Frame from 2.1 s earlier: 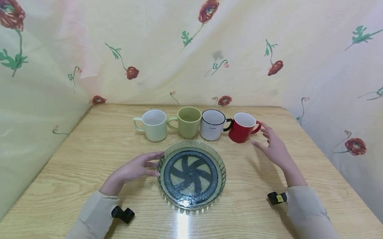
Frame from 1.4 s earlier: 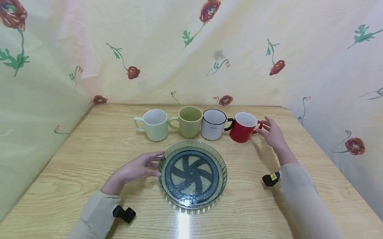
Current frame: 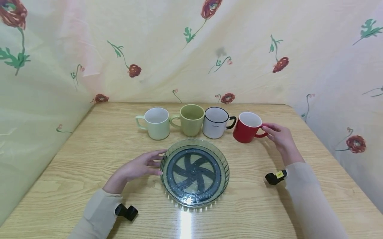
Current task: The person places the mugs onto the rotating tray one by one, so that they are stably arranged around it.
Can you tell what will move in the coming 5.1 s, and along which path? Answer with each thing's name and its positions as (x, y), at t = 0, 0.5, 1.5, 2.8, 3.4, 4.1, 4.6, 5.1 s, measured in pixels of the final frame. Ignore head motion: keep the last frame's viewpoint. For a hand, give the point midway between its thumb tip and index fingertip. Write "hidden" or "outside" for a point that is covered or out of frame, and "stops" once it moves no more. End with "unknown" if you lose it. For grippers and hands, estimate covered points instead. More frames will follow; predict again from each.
red mug: (248, 127) (248, 128) (244, 132) (221, 139) (209, 142) (202, 146) (197, 145) (197, 146)
right hand: (268, 125) (269, 129) (268, 131) (245, 135) (233, 137) (225, 140) (220, 140) (220, 142)

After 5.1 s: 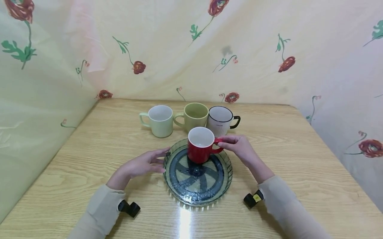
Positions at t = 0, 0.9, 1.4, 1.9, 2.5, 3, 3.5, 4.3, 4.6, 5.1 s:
white mug with black rim and handle: (220, 121) (220, 121) (220, 121) (220, 121) (220, 121) (220, 121) (220, 121) (223, 124) (228, 125) (235, 128)
right hand: (224, 141) (221, 139) (225, 136) (244, 120) (246, 117) (244, 118) (242, 118) (246, 122) (252, 123) (263, 127)

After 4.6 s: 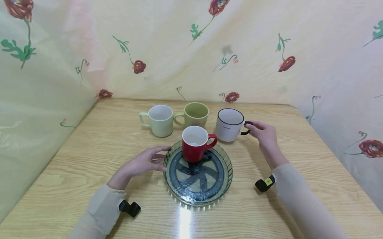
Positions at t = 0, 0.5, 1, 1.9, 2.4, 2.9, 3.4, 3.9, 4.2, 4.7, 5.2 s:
red mug: (194, 144) (194, 144) (194, 144) (192, 144) (188, 145) (185, 147) (183, 149) (180, 152) (178, 156) (178, 158) (177, 159)
white mug with black rim and handle: (229, 125) (236, 127) (233, 138) (221, 142) (218, 140) (214, 139) (211, 139) (206, 139) (203, 139) (200, 141) (199, 143)
right hand: (252, 123) (263, 126) (261, 136) (250, 138) (246, 137) (241, 137) (238, 137) (233, 137) (231, 137) (227, 138) (224, 139)

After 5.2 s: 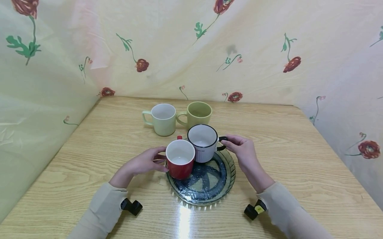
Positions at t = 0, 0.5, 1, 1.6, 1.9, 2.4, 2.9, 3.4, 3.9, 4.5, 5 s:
right hand: (228, 139) (228, 139) (228, 137) (225, 134) (225, 134) (224, 133) (224, 132) (225, 132) (227, 132) (227, 135) (227, 142)

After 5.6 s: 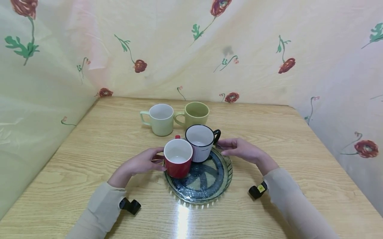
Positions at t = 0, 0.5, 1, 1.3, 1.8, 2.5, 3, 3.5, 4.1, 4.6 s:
red mug: (178, 158) (178, 158) (178, 158) (178, 157) (178, 155) (180, 152) stops
white mug with black rim and handle: (200, 143) (200, 143) (200, 143) (201, 143) (203, 143) (206, 144) stops
right hand: (225, 147) (228, 154) (229, 156) (230, 157) (231, 160) (233, 164) stops

